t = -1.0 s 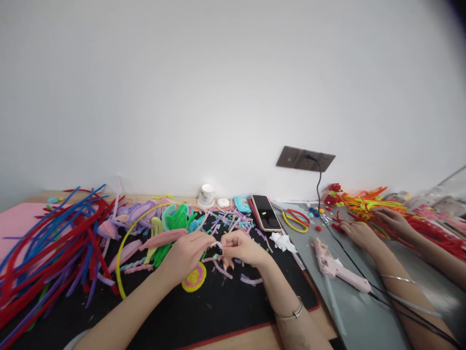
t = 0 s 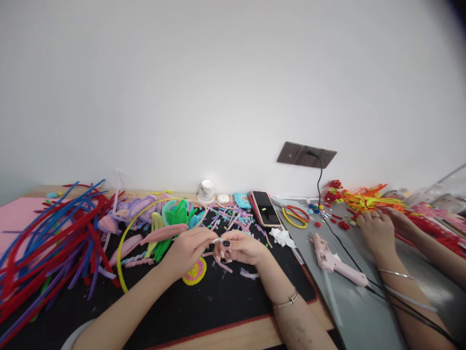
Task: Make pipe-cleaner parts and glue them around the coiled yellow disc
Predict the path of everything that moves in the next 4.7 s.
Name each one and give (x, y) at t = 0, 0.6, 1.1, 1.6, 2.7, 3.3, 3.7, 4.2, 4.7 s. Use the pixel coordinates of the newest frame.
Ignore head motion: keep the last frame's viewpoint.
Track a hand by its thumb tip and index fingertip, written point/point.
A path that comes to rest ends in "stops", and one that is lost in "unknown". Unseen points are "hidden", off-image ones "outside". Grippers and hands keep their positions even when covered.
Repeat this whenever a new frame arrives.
twisted pink and blue pipe cleaner: (218, 240) (217, 241) (220, 241) (216, 236) (216, 234) stops
left hand: (210, 238)/(217, 242) (209, 238)/(215, 243) (207, 239)/(217, 243) (208, 236)/(213, 241) (207, 234)/(209, 241) (207, 232)/(210, 235) (207, 231)/(209, 238) (205, 230)/(209, 235) (207, 232)/(211, 238)
right hand: (228, 245)/(224, 254) (216, 247)/(221, 251) (231, 243)/(225, 257) (221, 243)/(230, 247) (222, 237)/(232, 244) (228, 231)/(231, 244) (222, 234)/(230, 243) (223, 227)/(228, 249) (223, 228)/(229, 238)

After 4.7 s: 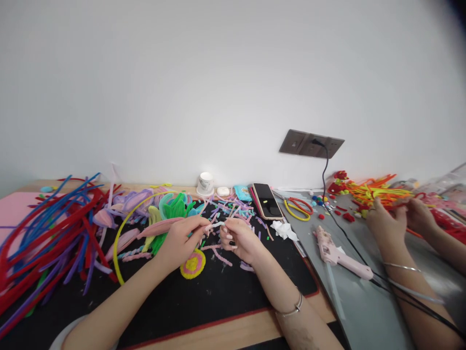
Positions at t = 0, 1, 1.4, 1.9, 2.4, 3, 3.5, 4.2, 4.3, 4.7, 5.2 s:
twisted pink and blue pipe cleaner: (214, 225) (210, 235) (189, 261) (213, 244) (211, 242) (196, 261) (215, 234) (205, 222) (205, 223) (203, 221) (205, 240)
left hand: (205, 226)/(209, 232) (213, 233)/(211, 246) (216, 234)/(212, 248) (213, 240)/(209, 251) (210, 238)/(205, 249) (217, 234)/(216, 248) (217, 232)/(220, 234) (208, 219)/(206, 231) (209, 220)/(207, 234) (205, 217)/(204, 226) (198, 224)/(201, 237)
right hand: (222, 222)/(229, 232) (222, 227)/(227, 237) (222, 228)/(222, 239) (220, 226)/(226, 239) (221, 227)/(226, 236) (223, 226)/(228, 237) (237, 211)/(240, 223) (224, 221)/(226, 228) (220, 227)/(221, 233) (218, 230)/(219, 240) (223, 251)/(228, 260)

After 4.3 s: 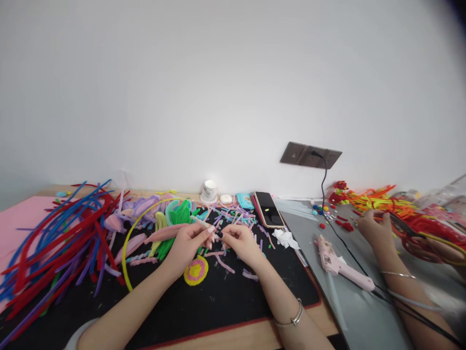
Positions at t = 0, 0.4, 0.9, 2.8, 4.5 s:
twisted pink and blue pipe cleaner: (210, 229) (207, 227) (210, 245) (232, 231) hidden
coiled yellow and pink disc: (196, 271) (196, 271) (196, 271) (166, 243) (116, 226)
left hand: (213, 226)/(211, 239) (210, 223)/(208, 232) (204, 230)/(206, 242) (171, 241)/(177, 231) (125, 223)/(131, 211)
right hand: (223, 233)/(224, 239) (221, 236)/(222, 245) (227, 256)/(231, 265) (250, 237)/(244, 235) (139, 280)/(138, 280)

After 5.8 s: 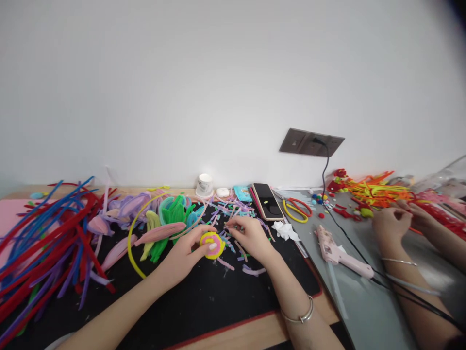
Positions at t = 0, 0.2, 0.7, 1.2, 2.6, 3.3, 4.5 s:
coiled yellow and pink disc: (211, 245) (208, 247) (209, 244) (206, 243) (205, 239) (204, 237) (205, 232)
pink hot glue gun: (335, 253) (335, 253) (329, 249) (289, 223) (243, 232) (244, 234) (248, 231)
left hand: (213, 243)/(216, 234) (211, 239)/(214, 235) (218, 251)/(220, 233) (210, 237)/(210, 244) (202, 236)/(205, 230) (199, 235)/(202, 231) (199, 235)/(200, 234)
right hand: (230, 229)/(225, 228) (259, 220)/(251, 214) (343, 263)/(332, 246) (282, 235)/(275, 230) (237, 238)/(239, 246) (239, 242)/(236, 243) (240, 240)/(238, 239)

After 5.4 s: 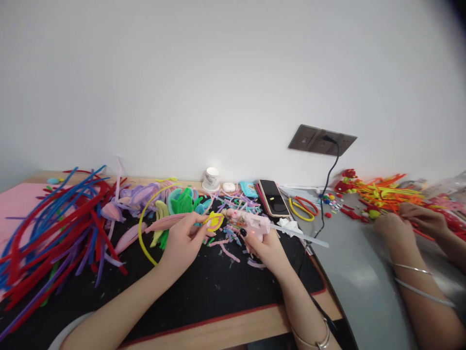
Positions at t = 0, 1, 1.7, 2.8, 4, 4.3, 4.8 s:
coiled yellow and pink disc: (213, 222) (213, 221) (211, 218) (207, 215) (206, 214) (208, 216) (214, 222)
left hand: (209, 225)/(207, 224) (208, 221)/(203, 220) (206, 218)/(199, 218) (202, 216)/(194, 215) (201, 215)/(195, 215) (203, 216)/(197, 217) (207, 221)/(204, 221)

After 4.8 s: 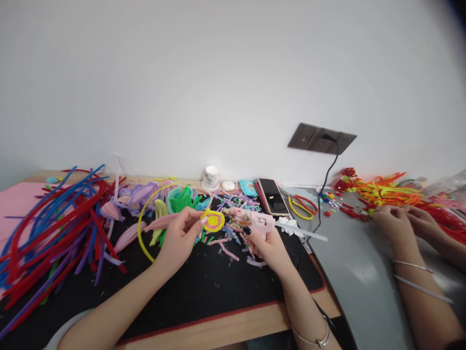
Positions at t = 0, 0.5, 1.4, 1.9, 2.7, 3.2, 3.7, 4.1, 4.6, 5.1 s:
coiled yellow and pink disc: (213, 221) (210, 219) (206, 214) (210, 218) (207, 212) (208, 210) (208, 210) (209, 209) (214, 213) (213, 213)
pink hot glue gun: (257, 223) (256, 224) (252, 228) (256, 224) (253, 226) (252, 226) (251, 227) (249, 229) (253, 226) (253, 226)
left hand: (206, 219)/(203, 220) (204, 218)/(202, 219) (200, 214)/(196, 214) (205, 216)/(201, 217) (203, 215)/(196, 214) (205, 215)/(196, 216) (203, 216)/(197, 217) (205, 216)/(198, 217) (204, 218)/(196, 220) (203, 218)/(194, 222)
right hand: (246, 231)/(251, 242) (246, 234)/(252, 242) (244, 241)/(250, 247) (247, 232)/(252, 246) (244, 237)/(251, 247) (243, 237)/(248, 245) (242, 240)/(246, 246) (241, 240)/(242, 242) (245, 229)/(243, 241) (247, 229)/(244, 243)

